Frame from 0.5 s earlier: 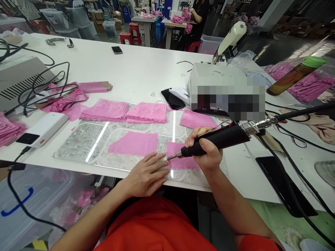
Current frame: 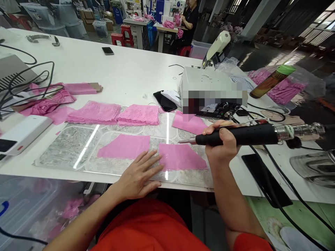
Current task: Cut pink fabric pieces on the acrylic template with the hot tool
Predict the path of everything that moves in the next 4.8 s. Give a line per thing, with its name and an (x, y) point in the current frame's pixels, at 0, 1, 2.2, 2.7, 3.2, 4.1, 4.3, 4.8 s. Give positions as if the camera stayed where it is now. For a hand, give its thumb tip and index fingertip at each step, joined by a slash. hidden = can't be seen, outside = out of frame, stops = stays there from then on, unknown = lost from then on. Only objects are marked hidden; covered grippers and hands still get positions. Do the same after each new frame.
black handheld hot tool: (241, 135) (222, 137) (245, 139) (248, 138) (264, 148) (283, 159) (281, 158) (275, 155)
right hand: (219, 132)/(219, 130) (203, 133)/(205, 133) (226, 133)/(227, 133) (230, 132)/(231, 132) (241, 142)/(241, 140) (260, 151)/(260, 148) (256, 150)/(256, 148) (250, 148)/(252, 146)

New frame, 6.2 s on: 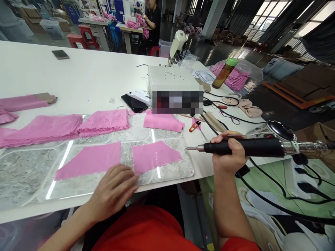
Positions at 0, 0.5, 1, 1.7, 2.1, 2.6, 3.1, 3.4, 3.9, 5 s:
black handheld hot tool: (247, 147) (222, 154) (210, 158) stops
pink lace-backed fabric piece: (155, 155) (154, 151) (120, 154) (107, 159) (107, 160) (99, 139) (67, 132) (52, 131) stops
pink lace-backed fabric piece: (90, 160) (90, 160) (90, 160) (94, 166) (93, 167) (84, 148) (50, 137) hidden hidden hidden
pink lace piece: hidden hidden hidden hidden hidden hidden hidden (80, 131) (92, 126) (96, 128)
left hand: (133, 183)/(142, 178) (181, 160)/(182, 160) (86, 143)/(90, 145) (59, 178)/(62, 179) (59, 184)/(63, 174) (37, 147)/(44, 150) (7, 142)/(15, 143) (66, 134)/(71, 134) (91, 124)/(92, 120) (94, 130)/(98, 125)

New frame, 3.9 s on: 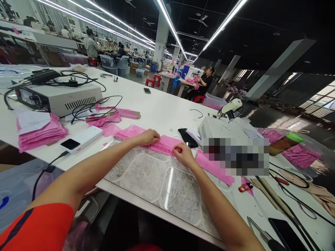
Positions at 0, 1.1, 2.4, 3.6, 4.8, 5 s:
pink lace piece: (167, 144) (173, 147) (153, 168) stops
pink lace piece: hidden hidden (160, 144) (185, 142) (215, 202) (215, 202)
left hand: (161, 140)/(161, 137) (162, 146)/(164, 143) (158, 143)/(158, 139) (180, 147)/(178, 146) (205, 162)/(205, 158) (205, 162)/(205, 156)
right hand: (174, 150)/(174, 150) (179, 151)/(176, 151) (166, 149)/(165, 148) (192, 137)/(192, 136) (224, 173)/(220, 171) (223, 171)/(219, 170)

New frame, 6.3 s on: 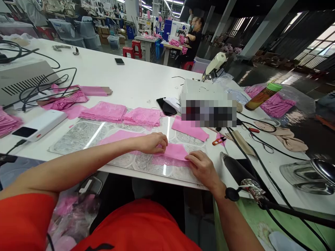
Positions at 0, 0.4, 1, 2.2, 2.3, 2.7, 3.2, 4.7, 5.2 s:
plain pink fabric piece: (175, 151) (176, 154) (177, 154) (163, 147) (154, 147) (125, 142) (129, 144) (123, 140) (128, 138)
left hand: (163, 151)/(161, 155) (162, 157)/(159, 161) (160, 157)/(159, 162) (160, 143)/(164, 144) (152, 129)/(157, 137) (124, 125)/(124, 131) (119, 138)/(123, 135) (125, 150)/(139, 148) (165, 160)/(175, 154)
right hand: (190, 160)/(184, 159) (195, 167)/(187, 163) (194, 164)/(190, 163) (169, 135)/(164, 134) (155, 132)/(150, 132) (132, 129)/(128, 128) (151, 139)/(151, 141) (182, 156)/(180, 157) (227, 162)/(249, 161)

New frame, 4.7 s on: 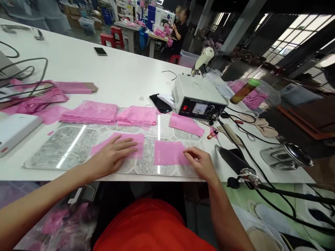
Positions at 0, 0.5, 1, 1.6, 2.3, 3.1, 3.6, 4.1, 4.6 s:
black handheld hot tool: (234, 162) (236, 161) (254, 165) (271, 173) (263, 172) (261, 169) (258, 167) (257, 166) (265, 170)
left hand: (126, 155)/(140, 151) (167, 159)/(177, 152) (174, 160)/(183, 153) (185, 163)/(191, 152) (186, 166)/(192, 153) (188, 169)/(192, 153) (188, 169)/(193, 153) (187, 169)/(193, 153) (179, 158)/(185, 147)
right hand: (185, 153)/(183, 155) (227, 155)/(245, 152) (251, 155)/(262, 156) (270, 164)/(257, 154) (258, 165)/(250, 155) (256, 163)/(248, 153) (252, 162)/(246, 152) (248, 160)/(244, 155) (255, 164)/(250, 156)

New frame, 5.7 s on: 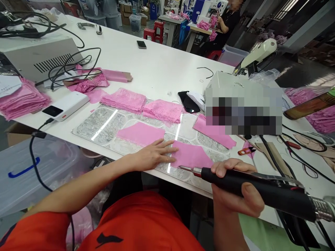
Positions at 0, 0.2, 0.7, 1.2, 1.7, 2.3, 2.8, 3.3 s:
black handheld hot tool: (259, 190) (249, 186) (238, 183) (240, 181) (209, 164) (205, 161) stops
left hand: (159, 158)/(175, 162) (159, 158)/(175, 162) (161, 159)/(175, 162) (156, 148)/(164, 144) (144, 153)/(153, 148) (143, 154)/(152, 149) stops
right hand: (246, 183)/(237, 169) (235, 180)/(227, 166) (223, 176)/(219, 167) (226, 175)/(221, 163) (199, 159)/(195, 148) (197, 157)/(194, 146) stops

